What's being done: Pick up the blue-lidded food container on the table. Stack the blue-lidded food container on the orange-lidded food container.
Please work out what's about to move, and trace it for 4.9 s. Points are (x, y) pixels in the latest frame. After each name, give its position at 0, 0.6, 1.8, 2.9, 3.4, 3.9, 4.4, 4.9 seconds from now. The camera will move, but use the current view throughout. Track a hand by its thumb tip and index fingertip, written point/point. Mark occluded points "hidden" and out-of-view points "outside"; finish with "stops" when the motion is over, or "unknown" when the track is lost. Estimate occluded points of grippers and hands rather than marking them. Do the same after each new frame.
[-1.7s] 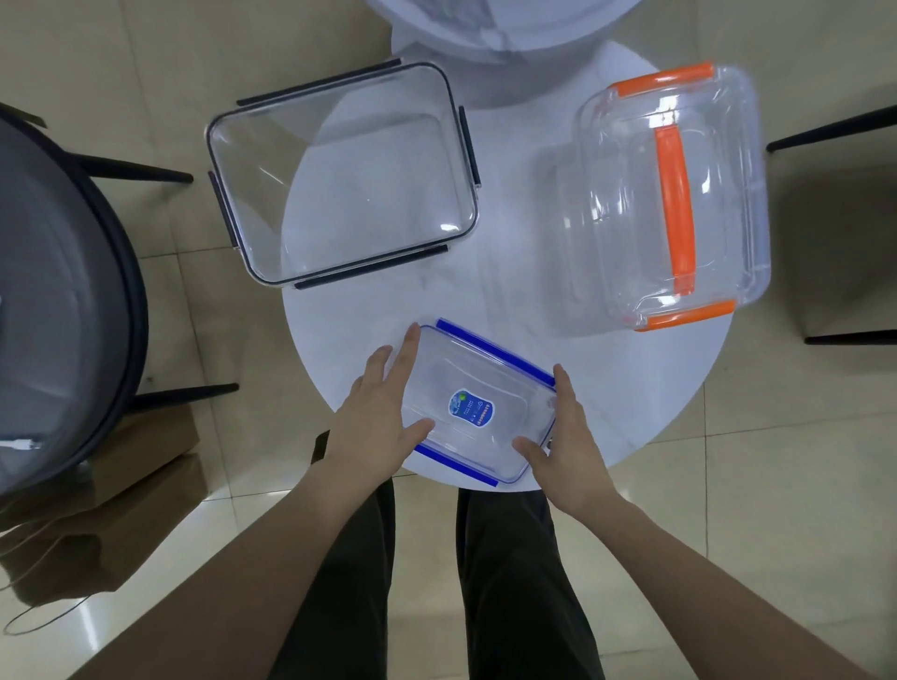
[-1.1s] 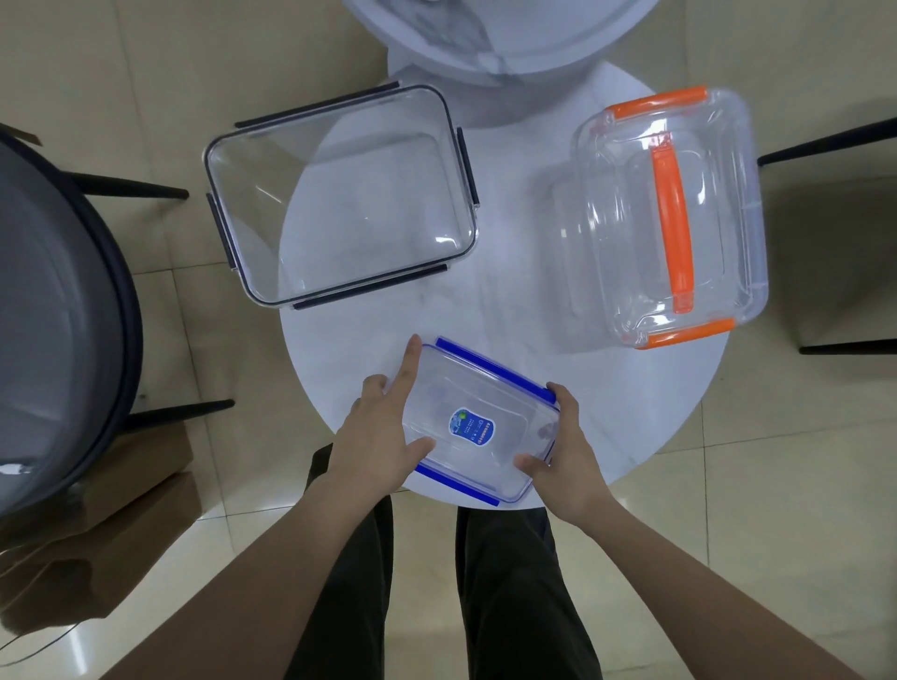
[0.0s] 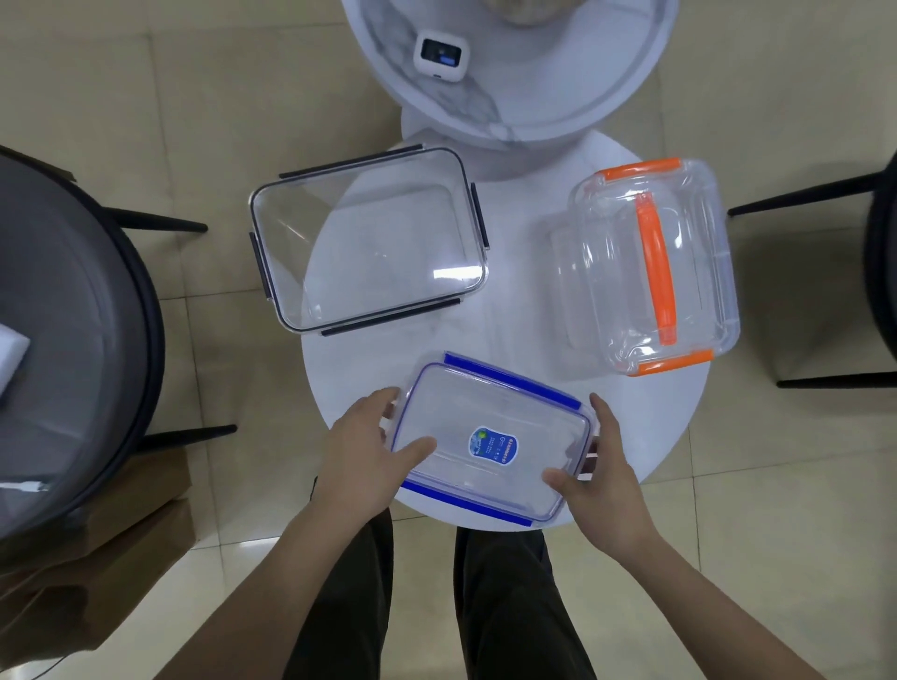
clear food container with blue lid clips: (492, 442) (487, 413) (477, 382) (693, 279) (698, 299) (701, 262) stops
clear food container with orange handle and clips: (653, 268) (653, 268) (653, 268) (653, 268) (653, 268) (653, 268) (653, 268) (670, 277)
left hand: (435, 437)/(399, 381) (400, 416)/(382, 393) (404, 396)/(387, 359) (686, 315)/(611, 259) (657, 261)/(621, 245) (662, 239)/(636, 234) (654, 210)/(595, 239) (651, 204)/(592, 236)
right hand: (537, 469)/(578, 401) (579, 405)/(594, 381) (578, 368)/(574, 341) (760, 377)/(710, 364) (771, 316)/(764, 285) (761, 260)/(746, 255) (756, 238)/(731, 244) (754, 234)/(730, 251)

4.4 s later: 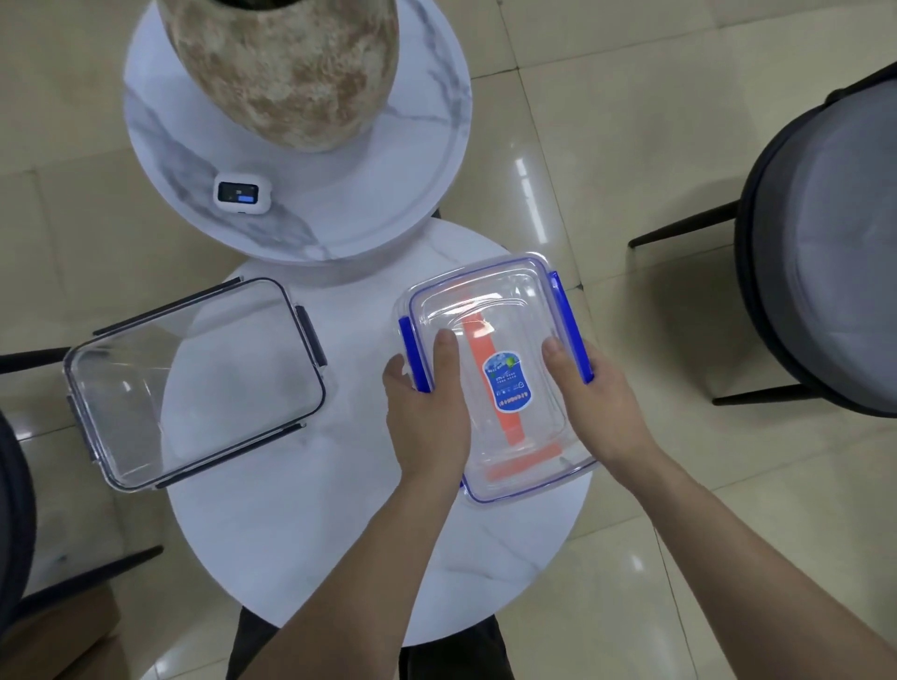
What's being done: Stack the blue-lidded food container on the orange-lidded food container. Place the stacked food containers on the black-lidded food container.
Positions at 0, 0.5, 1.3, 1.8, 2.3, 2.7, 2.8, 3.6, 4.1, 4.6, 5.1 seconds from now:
clear food container with blue lid clips: (499, 379) (499, 376) (471, 408) (475, 445) (464, 454) (469, 453) (469, 449) (474, 439) (493, 444) (456, 443) (274, 405)
clear food container with orange handle and clips: (493, 379) (494, 376) (467, 402) (460, 434) (448, 451) (452, 451) (455, 449) (456, 441) (465, 449) (416, 454) (225, 420)
left hand: (439, 330)/(416, 347) (433, 326)/(412, 346) (417, 398)/(415, 400) (445, 464)/(446, 471) (413, 486)/(419, 481) (371, 448)/(337, 391) (380, 442)/(351, 384) (387, 446)/(390, 410) (383, 458)/(380, 426) (283, 489)/(320, 413) (90, 471)/(148, 409)
right hand: (547, 340)/(543, 337) (544, 336)/(540, 345) (488, 350)/(494, 357) (468, 388)/(490, 357) (532, 383)/(557, 345) (525, 516)/(530, 466) (532, 488)/(536, 451) (540, 473)/(540, 440) (586, 482)/(571, 445) (563, 478)/(552, 445) (352, 433)/(378, 387)

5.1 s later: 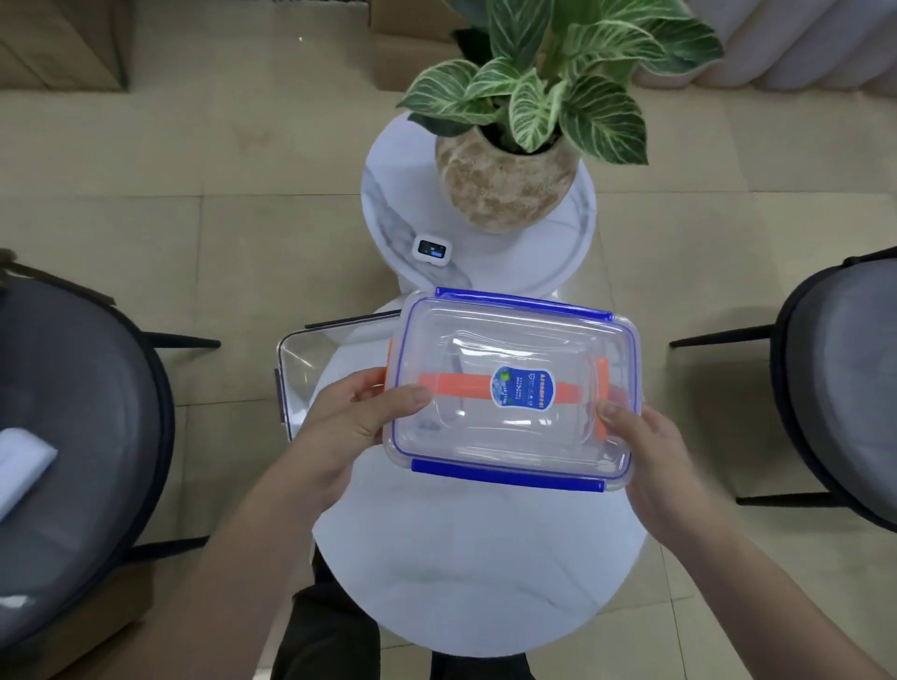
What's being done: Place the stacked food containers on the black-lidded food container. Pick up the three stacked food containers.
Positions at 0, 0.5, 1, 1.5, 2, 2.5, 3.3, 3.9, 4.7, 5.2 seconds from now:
clear food container with blue lid clips: (514, 388) (398, 357) (371, 330) (371, 343) (371, 344) (370, 338) (386, 315) (392, 299) (398, 314) (467, 361)
clear food container with orange handle and clips: (500, 388) (379, 361) (357, 342) (356, 348) (355, 349) (350, 350) (373, 346) (382, 338) (390, 347) (450, 382)
clear food container with black lid clips: (343, 367) (343, 367) (343, 367) (343, 367) (343, 367) (343, 367) (343, 367) (392, 382) (393, 393) (434, 417)
left hand: (431, 400)/(422, 377) (297, 381)/(312, 365) (274, 353)/(296, 357) (275, 376)/(295, 371) (285, 374)/(291, 371) (268, 369)/(293, 371) (232, 387)/(258, 397) (323, 442)/(293, 434) (334, 440)/(306, 438) (356, 469)/(344, 455)
right hand: (595, 406)/(578, 391) (476, 360)/(462, 347) (441, 325)/(428, 327) (435, 329)/(425, 329) (438, 325)/(425, 328) (429, 314)/(421, 328) (504, 312)/(482, 334) (444, 391)/(450, 393) (457, 407)/(467, 412) (506, 453)/(502, 450)

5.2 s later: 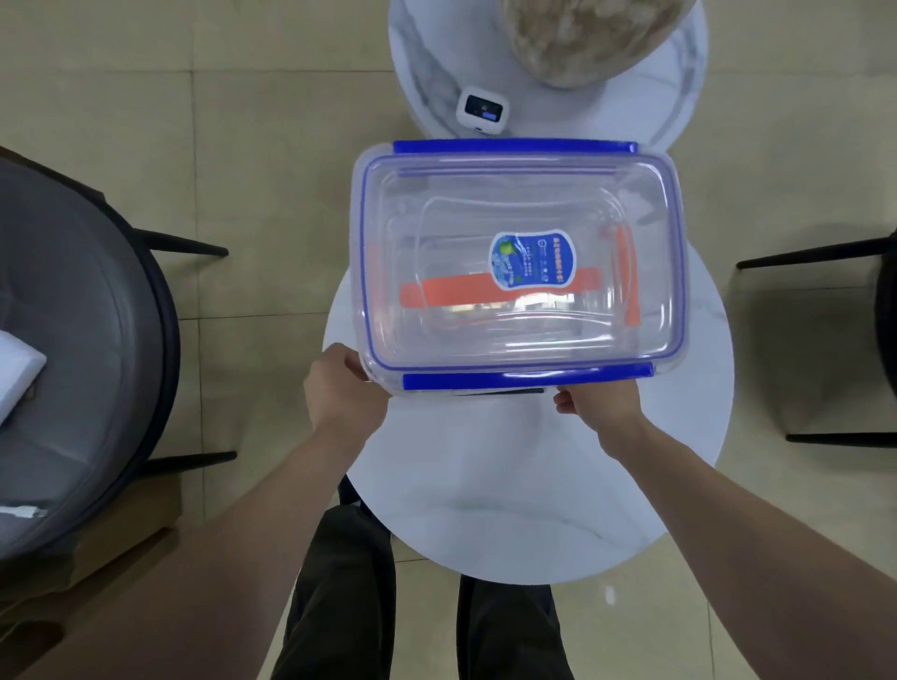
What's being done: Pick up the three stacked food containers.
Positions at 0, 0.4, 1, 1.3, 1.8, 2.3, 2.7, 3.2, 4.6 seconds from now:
clear food container with blue lid clips: (520, 264) (630, 305) (752, 334) (786, 340) (834, 339) (874, 283) (890, 229) (894, 223) (882, 206)
clear food container with orange handle and clips: (500, 287) (598, 318) (700, 347) (722, 348) (758, 339) (788, 290) (800, 247) stops
clear food container with black lid clips: (469, 336) (541, 341) (613, 350) (634, 349) (662, 340) (685, 291) (702, 255) (705, 250) (708, 256)
left hand: (386, 388)/(372, 371) (458, 373)/(440, 377) (529, 350)/(512, 339) (548, 334)/(528, 320) (581, 303)/(555, 320) (617, 258)/(581, 278) (628, 226)/(597, 232) (632, 220)/(602, 226) (647, 207)/(598, 229)
right hand: (564, 377)/(559, 372) (630, 421)/(621, 414) (651, 441)/(648, 445) (660, 440)/(645, 446) (671, 432)/(658, 438) (691, 392)/(682, 399) (700, 358)/(705, 365) (704, 352)/(704, 358) (710, 348)/(714, 363)

